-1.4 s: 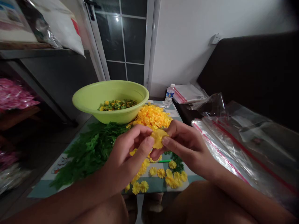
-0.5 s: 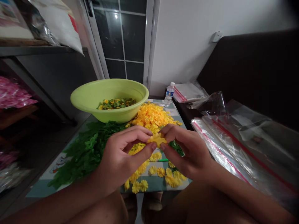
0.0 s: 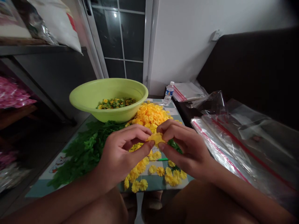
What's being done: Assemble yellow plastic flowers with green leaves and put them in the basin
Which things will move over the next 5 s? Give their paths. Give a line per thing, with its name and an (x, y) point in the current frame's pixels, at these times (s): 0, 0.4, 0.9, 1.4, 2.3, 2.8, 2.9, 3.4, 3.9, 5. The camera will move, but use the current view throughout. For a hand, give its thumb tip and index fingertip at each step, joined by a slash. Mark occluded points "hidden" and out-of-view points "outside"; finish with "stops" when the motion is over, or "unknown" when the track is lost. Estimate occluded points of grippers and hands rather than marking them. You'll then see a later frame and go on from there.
yellow plastic flower: (156, 138) (157, 140) (158, 141) (160, 141) (156, 131) (157, 130) (157, 131) (156, 130) (156, 133) (158, 142)
left hand: (152, 141)/(151, 148) (154, 145)/(152, 147) (154, 146)/(150, 154) (160, 148)/(152, 150) (157, 133)/(156, 130) (159, 135)/(157, 128) (159, 134)/(155, 129) (156, 132)/(154, 137) (155, 137)/(151, 146) (149, 142)/(155, 142)
right hand: (161, 147)/(170, 152) (160, 146)/(172, 150) (163, 148)/(175, 156) (167, 149)/(179, 157) (162, 126)/(163, 134) (157, 134)/(166, 138) (157, 132)/(168, 142) (158, 132)/(169, 143) (156, 138)/(156, 134) (159, 146)/(157, 141)

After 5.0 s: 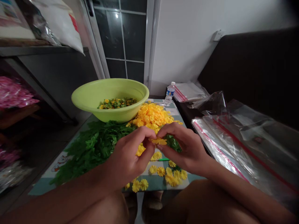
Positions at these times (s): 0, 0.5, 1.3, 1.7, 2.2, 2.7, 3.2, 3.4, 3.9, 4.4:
yellow plastic flower: (159, 142) (157, 136) (200, 132) (265, 130) (194, 131) (199, 141) (183, 145) (184, 146) (187, 153) (189, 154)
green plastic leaf: hidden hidden hidden hidden hidden hidden (169, 135) (179, 137) (186, 145) (188, 147)
left hand: (150, 142)/(156, 142) (152, 139)/(155, 132) (149, 133)/(148, 131) (138, 140)/(136, 142) (145, 139)/(142, 142) (165, 145)/(164, 142) (171, 138)/(167, 133) (178, 141)/(175, 132) (184, 147)/(186, 142) (186, 149)/(189, 146)
right hand: (160, 146)/(158, 141) (157, 135)/(158, 135) (201, 133)/(201, 131) (259, 129)/(268, 129) (194, 133)/(197, 132) (200, 141)/(200, 141) (183, 145)/(183, 145) (183, 147)/(183, 145) (191, 155)/(192, 153) (191, 156)/(192, 155)

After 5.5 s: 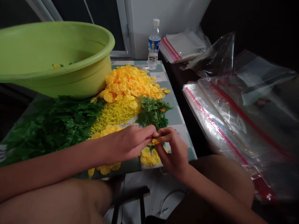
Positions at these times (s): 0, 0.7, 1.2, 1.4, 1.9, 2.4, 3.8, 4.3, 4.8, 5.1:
yellow plastic flower: (155, 142) (165, 124) (168, 127) (169, 127) (162, 136) (147, 160) (161, 142) (152, 150) (154, 153) (153, 154)
green plastic leaf: (156, 138) (169, 121) (171, 125) (171, 125) (164, 133) (145, 158) (157, 141) (150, 147) (153, 149) (153, 151)
small green plastic calyx: hidden hidden hidden hidden (150, 131) hidden (142, 137) (148, 143) hidden hidden
left hand: (151, 140)/(154, 142) (146, 139)/(145, 140) (155, 134)/(152, 131) (153, 134)/(151, 134) (151, 134)/(147, 135) (140, 148)/(139, 151) (139, 139)/(140, 144) (146, 143)/(141, 149) (148, 145)/(146, 151) (148, 146)/(144, 154)
right hand: (159, 142)/(159, 145) (164, 126)/(167, 122) (167, 129)/(170, 125) (168, 130)/(170, 126) (161, 136)/(164, 132) (150, 159)/(152, 155) (159, 145)/(162, 140) (156, 151)/(154, 156) (157, 154)/(157, 156) (157, 156)/(155, 159)

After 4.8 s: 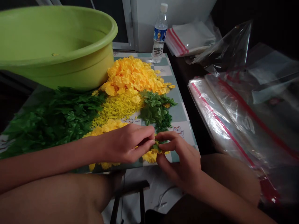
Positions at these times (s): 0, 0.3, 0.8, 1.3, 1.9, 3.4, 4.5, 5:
yellow plastic flower: (158, 150) (156, 151) (160, 148) (159, 149) (159, 148) (151, 153) (153, 152) (152, 157)
green plastic leaf: (157, 146) (156, 148) (160, 142) (157, 144) (158, 142) (150, 148) (155, 147) (151, 152)
left hand: (152, 142)/(149, 148) (151, 143)/(147, 150) (154, 142)/(151, 149) (151, 138)/(148, 147) (151, 140)/(146, 148) (146, 145)/(140, 151) (146, 146)/(140, 152) (148, 152)/(139, 155)
right hand: (161, 151)/(161, 153) (161, 153)/(159, 156) (162, 148)/(164, 153) (160, 148)/(160, 151) (160, 146)/(156, 142) (156, 150)/(149, 152) (154, 150)/(150, 146) (152, 153)/(153, 158)

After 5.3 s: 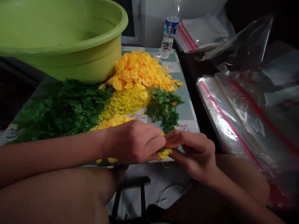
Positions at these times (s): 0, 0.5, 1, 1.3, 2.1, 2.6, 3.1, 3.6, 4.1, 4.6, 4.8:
yellow plastic flower: (164, 153) (166, 154) (164, 154) (163, 154) (160, 147) (162, 143) (156, 139) (131, 130) (119, 127) (123, 125) (124, 125)
green plastic leaf: (163, 149) (164, 151) (162, 151) (161, 151) (159, 143) (160, 139) (154, 137) (128, 128) (115, 126) (119, 124) (119, 122)
small green plastic calyx: hidden hidden hidden hidden hidden (156, 144) (154, 130) hidden hidden hidden hidden
green-handled awl: hidden hidden hidden hidden hidden hidden hidden (150, 129) (145, 123) (146, 136) (147, 137)
left hand: (160, 147)/(149, 152) (162, 149)/(150, 154) (160, 148)/(149, 155) (157, 146)/(149, 154) (153, 137)/(157, 141) (157, 141)/(155, 142) (156, 129)/(159, 128) (126, 123)/(127, 118) (116, 126)/(118, 118) (123, 129)/(126, 121) (124, 130)/(127, 121)
right hand: (167, 148)/(166, 154) (171, 147)/(167, 157) (170, 146)/(167, 157) (168, 146)/(165, 155) (165, 143)/(164, 148) (162, 141)/(165, 141) (162, 137)/(160, 143) (150, 129)/(147, 128) (153, 128)/(151, 129) (152, 142)/(151, 141) (154, 144)/(152, 142)

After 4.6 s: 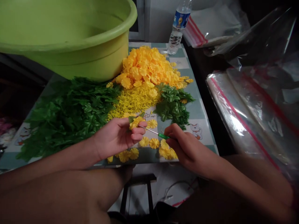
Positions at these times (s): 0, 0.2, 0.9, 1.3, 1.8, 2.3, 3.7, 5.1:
yellow plastic flower: (137, 123) (138, 123) (139, 124) (142, 129) (156, 133) (159, 133) (155, 132) (156, 131)
green plastic leaf: (133, 123) (133, 121) (135, 121) (140, 125) (157, 131) (158, 128) (154, 136) (155, 135)
left hand: (137, 128)/(140, 119) (138, 129)/(141, 120) (139, 127)/(139, 118) (142, 129)/(144, 120) (156, 124)/(158, 125) (156, 132)/(160, 134) (158, 132)/(161, 132) (158, 131)/(160, 130)
right hand: (167, 141)/(166, 141) (169, 143)/(167, 141) (168, 143)/(166, 141) (167, 143)/(165, 144) (158, 134)/(155, 135) (160, 132)/(157, 130) (157, 132)/(159, 133) (157, 132)/(161, 133)

